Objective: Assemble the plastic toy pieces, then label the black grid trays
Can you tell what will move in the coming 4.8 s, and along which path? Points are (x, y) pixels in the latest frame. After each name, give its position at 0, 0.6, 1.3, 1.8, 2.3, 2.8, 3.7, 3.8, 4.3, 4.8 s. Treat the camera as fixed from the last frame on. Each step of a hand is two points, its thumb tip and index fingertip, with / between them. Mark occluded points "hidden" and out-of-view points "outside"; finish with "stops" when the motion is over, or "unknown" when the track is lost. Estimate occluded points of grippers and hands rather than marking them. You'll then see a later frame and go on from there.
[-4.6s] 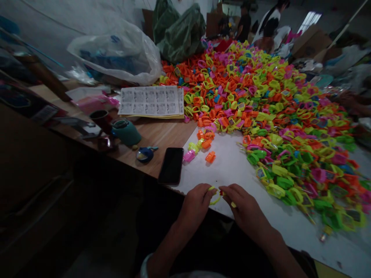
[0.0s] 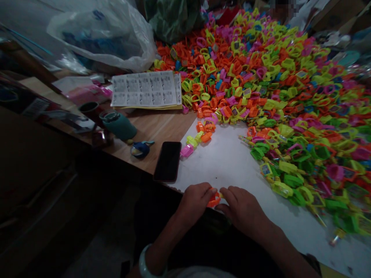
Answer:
orange toy watch: (214, 200) (241, 180) (271, 161) hidden hidden hidden hidden hidden hidden hidden
pink toy watch: (187, 151) (187, 151) (194, 153) (198, 155) (199, 155) (200, 155) (199, 156) stops
green toy watch: hidden hidden hidden (273, 138) (273, 138) (273, 138) (273, 138) (259, 153) (257, 162) (257, 162)
bunch of small yellow and red toy pieces: hidden hidden hidden hidden hidden hidden hidden (249, 146) (255, 131) (251, 132)
left hand: (215, 189)/(212, 201) (213, 174)/(213, 176) (200, 167)/(201, 156) (201, 167)/(201, 156) (202, 167)/(202, 154) (202, 167)/(202, 155) stops
right hand: (221, 203)/(221, 197) (252, 187)/(255, 184) (234, 144)/(232, 140) (285, 136)/(281, 131) (288, 130)/(285, 124) (250, 136)/(256, 138) (253, 149)/(251, 149) (252, 148)/(252, 147) (258, 134)/(261, 134) (246, 132)/(250, 135)

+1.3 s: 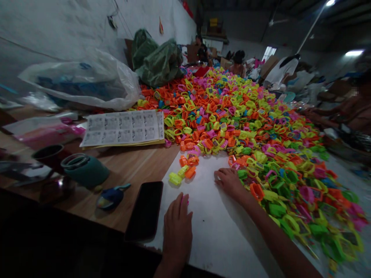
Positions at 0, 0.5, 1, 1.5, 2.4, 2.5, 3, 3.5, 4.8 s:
pink toy watch: (179, 195) (185, 196) (185, 196) (187, 195) (186, 198) (185, 198) (184, 198) (184, 198) (183, 205)
green toy watch: hidden (251, 177) (251, 177) (251, 177) (251, 177) (244, 190) (245, 194) stops
bunch of small yellow and red toy pieces: hidden hidden hidden hidden hidden (235, 176) (238, 160) (234, 161) (231, 160)
left hand: (187, 210)/(187, 197) (188, 210)/(188, 197) (189, 210)/(189, 195) (189, 210)/(188, 196) (188, 211)/(189, 197) (189, 210)/(189, 197) (188, 211)/(189, 198) (188, 212)/(189, 198) (185, 210)/(179, 198)
right hand: (220, 177)/(218, 172) (264, 163)/(260, 158) (265, 158)/(261, 152) (234, 166)/(240, 167) (239, 180)/(237, 179) (238, 178)/(237, 177) (241, 162)/(244, 162) (230, 162)/(234, 164) (232, 165)/(232, 162)

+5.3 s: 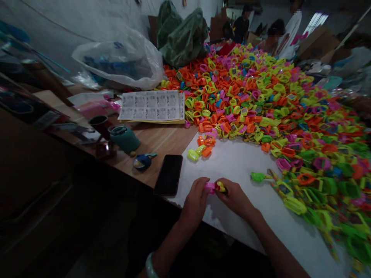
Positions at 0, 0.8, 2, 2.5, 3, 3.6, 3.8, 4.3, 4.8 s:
pink toy watch: (210, 188) (214, 207) (216, 222) (243, 186) (266, 156) stops
yellow toy watch: (193, 155) (193, 155) (193, 155) (202, 171) (213, 191) (215, 199) (216, 200) (219, 203) (221, 207)
bunch of small yellow and red toy pieces: (220, 187) (229, 202) (227, 228) (307, 199) (233, 194) (229, 199) (230, 201) (232, 215) (232, 221)
left hand: (207, 189)/(209, 180) (214, 197)/(217, 201) (220, 205)/(215, 220) (197, 150)/(189, 153) (216, 198)/(215, 195) (215, 207)/(220, 203) (216, 209)/(220, 204) (221, 208)/(226, 207) (221, 209)/(226, 210)
right hand: (215, 191)/(215, 191) (222, 206)/(223, 202) (226, 221)/(221, 223) (283, 189)/(291, 187) (228, 197)/(227, 195) (226, 203)/(224, 198) (228, 203)/(224, 201) (232, 210)/(227, 203) (231, 214)/(229, 215)

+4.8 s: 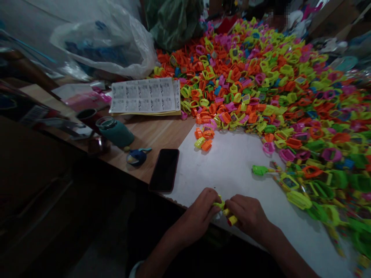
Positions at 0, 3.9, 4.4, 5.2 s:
orange toy watch: (207, 144) hidden hidden (220, 188)
bunch of small yellow and red toy pieces: (231, 217) hidden hidden (238, 187)

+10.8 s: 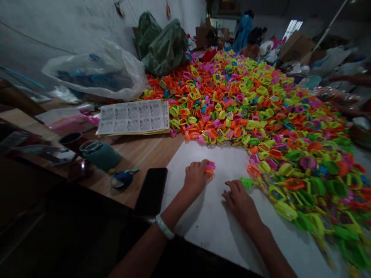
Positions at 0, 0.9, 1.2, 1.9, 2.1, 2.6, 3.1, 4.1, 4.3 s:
pink toy watch: (210, 166) (213, 186) (211, 205) (214, 210) (214, 211) (208, 224) (227, 203) (288, 194) (288, 194)
orange toy watch: (209, 172) (207, 181) (207, 187) (207, 187) (207, 187) (207, 187) (207, 187) (208, 203) (217, 199)
yellow toy watch: hidden (207, 177) (203, 180) (203, 180) (203, 180) (203, 180) (203, 180) (202, 193) (198, 187)
left hand: (208, 173)/(208, 163) (210, 186)/(211, 174) (210, 197)/(214, 200) (213, 204)/(213, 211) (213, 206)/(213, 212) (208, 208)/(205, 221) (208, 194)/(209, 208) (200, 191)/(200, 191) (199, 188)/(196, 193)
right hand: (226, 193)/(224, 184) (217, 193)/(216, 195) (220, 210)/(217, 203) (224, 209)/(216, 200) (224, 211)/(215, 201) (217, 216)/(212, 211) (241, 206)/(239, 205) (215, 197)/(208, 188) (222, 195)/(212, 190)

